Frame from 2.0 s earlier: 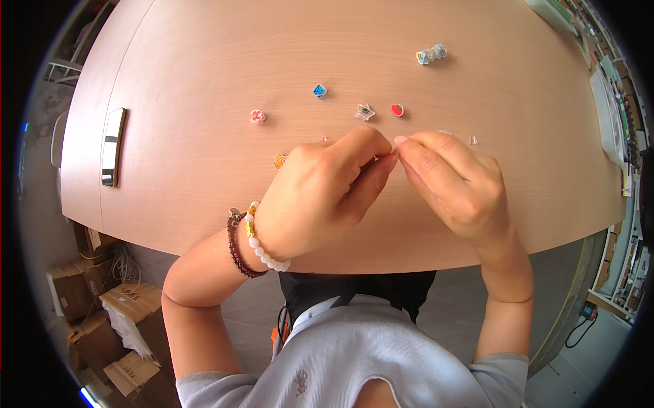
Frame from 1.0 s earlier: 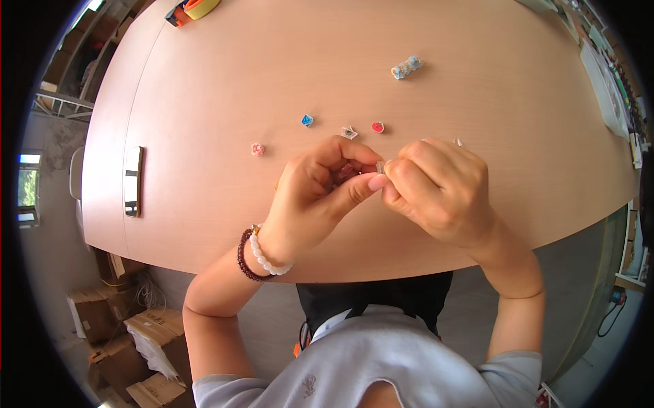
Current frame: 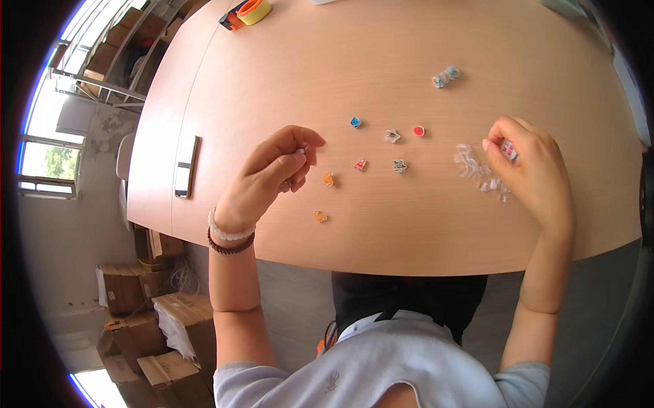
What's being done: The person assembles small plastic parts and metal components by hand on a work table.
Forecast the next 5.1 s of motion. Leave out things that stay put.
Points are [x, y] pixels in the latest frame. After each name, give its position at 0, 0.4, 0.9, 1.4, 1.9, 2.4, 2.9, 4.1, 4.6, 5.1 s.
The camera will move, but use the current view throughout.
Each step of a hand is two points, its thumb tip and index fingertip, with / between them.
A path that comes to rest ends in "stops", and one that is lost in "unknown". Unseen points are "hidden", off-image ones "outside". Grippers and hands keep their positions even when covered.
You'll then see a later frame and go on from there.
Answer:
clear plastic square with red-and-white label: [509, 150] [447, 167] [365, 191] [358, 195] [450, 197] [469, 132] [465, 146] [444, 144] stops
orange plastic charm: [320, 216] [320, 216] [331, 184] stops
pink flower charm: hidden hidden [268, 200] [314, 194] [426, 186] [429, 140] [435, 150] stops
bunch of small plastic charms: [287, 185] [250, 209] [269, 228] hidden hidden hidden hidden [390, 180] stops
left hand: [304, 155]/[317, 149] [253, 178]/[262, 161] [264, 206]/[268, 178] [318, 211]/[318, 174] [417, 206]/[418, 184] [429, 147]/[434, 153] [428, 161]/[434, 162] [422, 162]/[427, 160] stops
right hand: [492, 145]/[504, 147] [372, 233]/[369, 221] [342, 197]/[348, 188] [330, 206]/[337, 197] [431, 197]/[421, 177] [449, 147]/[434, 127] [462, 143]/[468, 136] [452, 136]/[447, 139] [446, 136]/[443, 140] [447, 139]/[444, 138]

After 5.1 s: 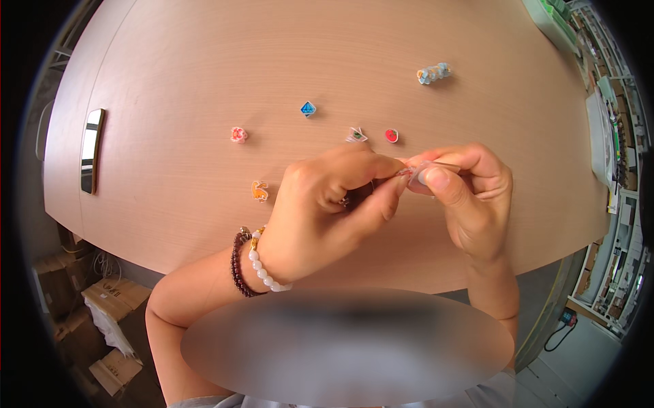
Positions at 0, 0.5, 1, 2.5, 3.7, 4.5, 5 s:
clear plastic square with red-and-white label: [425, 177] [422, 183] [426, 185] hidden [492, 186] [484, 180] [455, 179]
pink flower charm: [406, 171] [401, 179] [407, 181] [407, 187] [227, 163] [235, 149] [243, 136]
bunch of small plastic charms: [345, 201] hidden hidden hidden hidden [219, 186] [396, 182]
left hand: [392, 191]/[393, 180] [381, 188]/[391, 177] [389, 190]/[400, 182] [399, 205]/[403, 182] [224, 168]/[214, 160] [229, 130]/[253, 101] [389, 184]/[420, 140]
right hand: [432, 170]/[427, 166] [416, 183]/[418, 184] [423, 185]/[425, 186] [426, 205]/[440, 217] [471, 176]/[488, 182] [461, 175]/[466, 176] [404, 205]/[408, 177]

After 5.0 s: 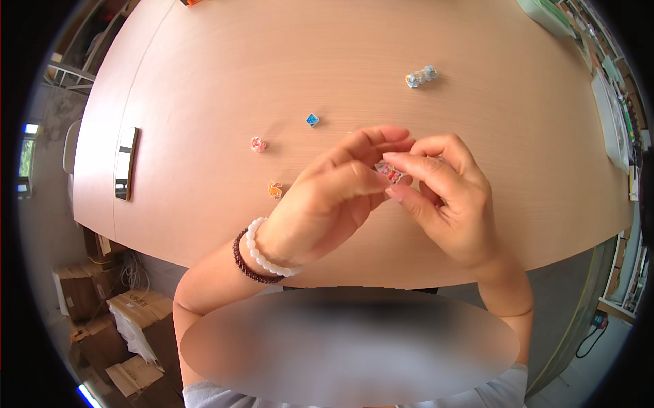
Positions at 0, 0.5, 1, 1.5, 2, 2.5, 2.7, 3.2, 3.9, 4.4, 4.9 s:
clear plastic square with red-and-white label: [437, 161] [460, 149] [427, 161] [410, 166] [426, 169] [432, 169] [431, 161] [438, 172] [447, 187] hidden hidden
red-and-white patterned charm: [393, 174] [392, 158] [392, 155] [394, 159] [403, 170] [408, 165] [400, 156] [404, 169] [401, 165] [403, 174] [402, 175]
bunch of small plastic charms: [382, 168] hidden hidden hidden hidden hidden hidden hidden [373, 165] [373, 171] [366, 170]
left hand: [372, 167]/[403, 132] [381, 152]/[405, 153] [374, 151]/[397, 143] [385, 170]/[397, 153] [388, 181]/[402, 165] [392, 178]/[407, 159] [385, 169]/[403, 154] [398, 182]/[405, 165] [395, 176]/[402, 143] [393, 184]/[390, 144] [393, 187]/[395, 168]
right hand: [396, 192]/[392, 163] [454, 150]/[448, 112] [424, 165]/[422, 157] [416, 160]/[414, 160] [417, 170]/[418, 170] [419, 175]/[426, 166] [428, 165]/[434, 146] [420, 166]/[427, 164] [424, 164]/[431, 163] [423, 174]/[424, 167] [413, 180]/[429, 192]

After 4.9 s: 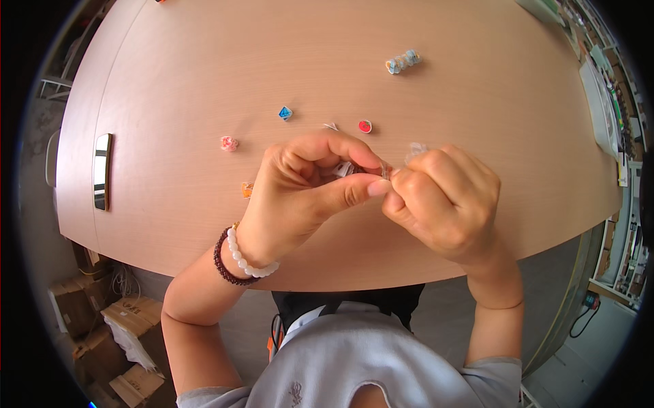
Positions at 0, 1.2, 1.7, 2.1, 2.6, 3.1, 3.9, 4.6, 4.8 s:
clear plastic square with red-and-white label: hidden [459, 156] [434, 157] [380, 167] [388, 155] [399, 147] [397, 151] stops
white-and-green charm: hidden hidden [347, 151] [350, 144] [364, 150] [367, 146] [370, 139] stops
bunch of small plastic charms: [344, 169] [312, 134] [314, 135] [316, 136] hidden hidden hidden hidden hidden
left hand: [375, 186]/[377, 166] [316, 144]/[338, 115] [340, 147]/[362, 132] [339, 140]/[334, 130] [353, 144]/[355, 123] [360, 153]/[367, 130] [358, 153]/[365, 138] stops
right hand: [397, 177]/[414, 190] [442, 159]/[443, 145] [430, 154]/[427, 142] [383, 164]/[389, 166] [388, 154]/[392, 156] [405, 148]/[409, 144] [409, 146]/[409, 146] [405, 144]/[403, 145] [402, 144]/[403, 144]

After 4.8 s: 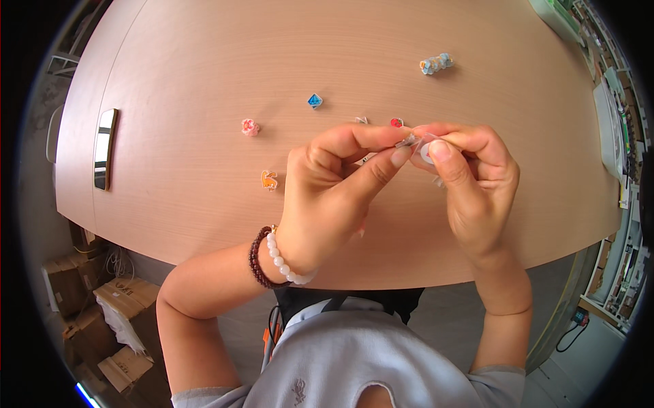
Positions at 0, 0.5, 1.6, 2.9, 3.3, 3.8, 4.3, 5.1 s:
clear plastic square with red-and-white label: [429, 151] [435, 149] [477, 185] [450, 158] [448, 160] [442, 150] [436, 149] [431, 152]
white-and-green charm: [407, 142] [410, 139] [406, 108] hidden hidden hidden hidden [375, 121]
round red charm: hidden hidden hidden hidden hidden [395, 142] [411, 141] [407, 148]
white-and-green charm: hidden hidden hidden [372, 166] [355, 159] [354, 182] hidden hidden
left hand: [397, 152]/[403, 141] [396, 147]/[402, 136] [392, 121]/[398, 98] [383, 143]/[400, 103] [368, 114]/[391, 110] [379, 119]/[402, 136] [402, 152]/[419, 128] [402, 159]/[416, 142]
right hand: [439, 147]/[439, 148] [441, 152]/[440, 149] [443, 155]/[462, 161] [442, 164]/[444, 157] [440, 167]/[444, 162] [442, 155]/[436, 152] [439, 148]/[437, 151] [427, 153]/[426, 159]

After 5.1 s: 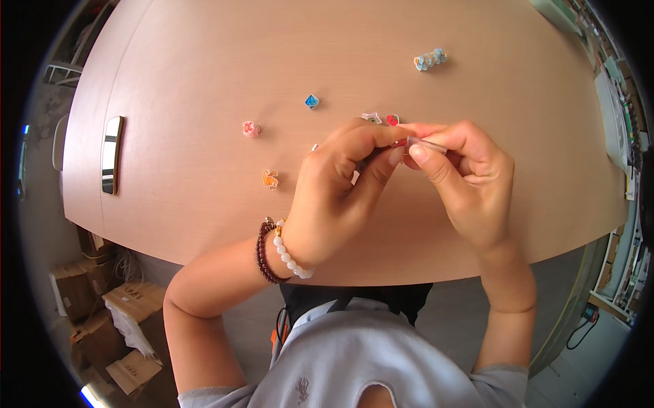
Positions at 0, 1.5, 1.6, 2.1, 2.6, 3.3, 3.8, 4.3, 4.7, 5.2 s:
clear plastic square with red-and-white label: [425, 145] [479, 161] [462, 166] [487, 144] [474, 145] [451, 148] [449, 140] [450, 140] [438, 147] [437, 148]
round red charm: [402, 143] [390, 105] [393, 115] [408, 115] stops
white-and-green charm: hidden hidden hidden [372, 121] [389, 162] [415, 154] [422, 148] [410, 127] [411, 136] [414, 145]
left hand: [398, 153]/[410, 136] [378, 106]/[385, 97] [381, 101]/[387, 98] [369, 109]/[396, 65] [384, 172]/[414, 115] [401, 150]/[409, 149] [405, 152]/[407, 145] [401, 142]/[397, 134] [396, 153]/[406, 127] [392, 154]/[409, 136]
right hand: [421, 146]/[420, 153] [469, 161]/[477, 159] [458, 164]/[467, 165] [482, 139]/[484, 136] [403, 169]/[406, 161] [423, 142]/[426, 136] [446, 144]/[435, 120] [447, 141]/[446, 135] [443, 139]/[442, 140] [429, 150]/[431, 148]

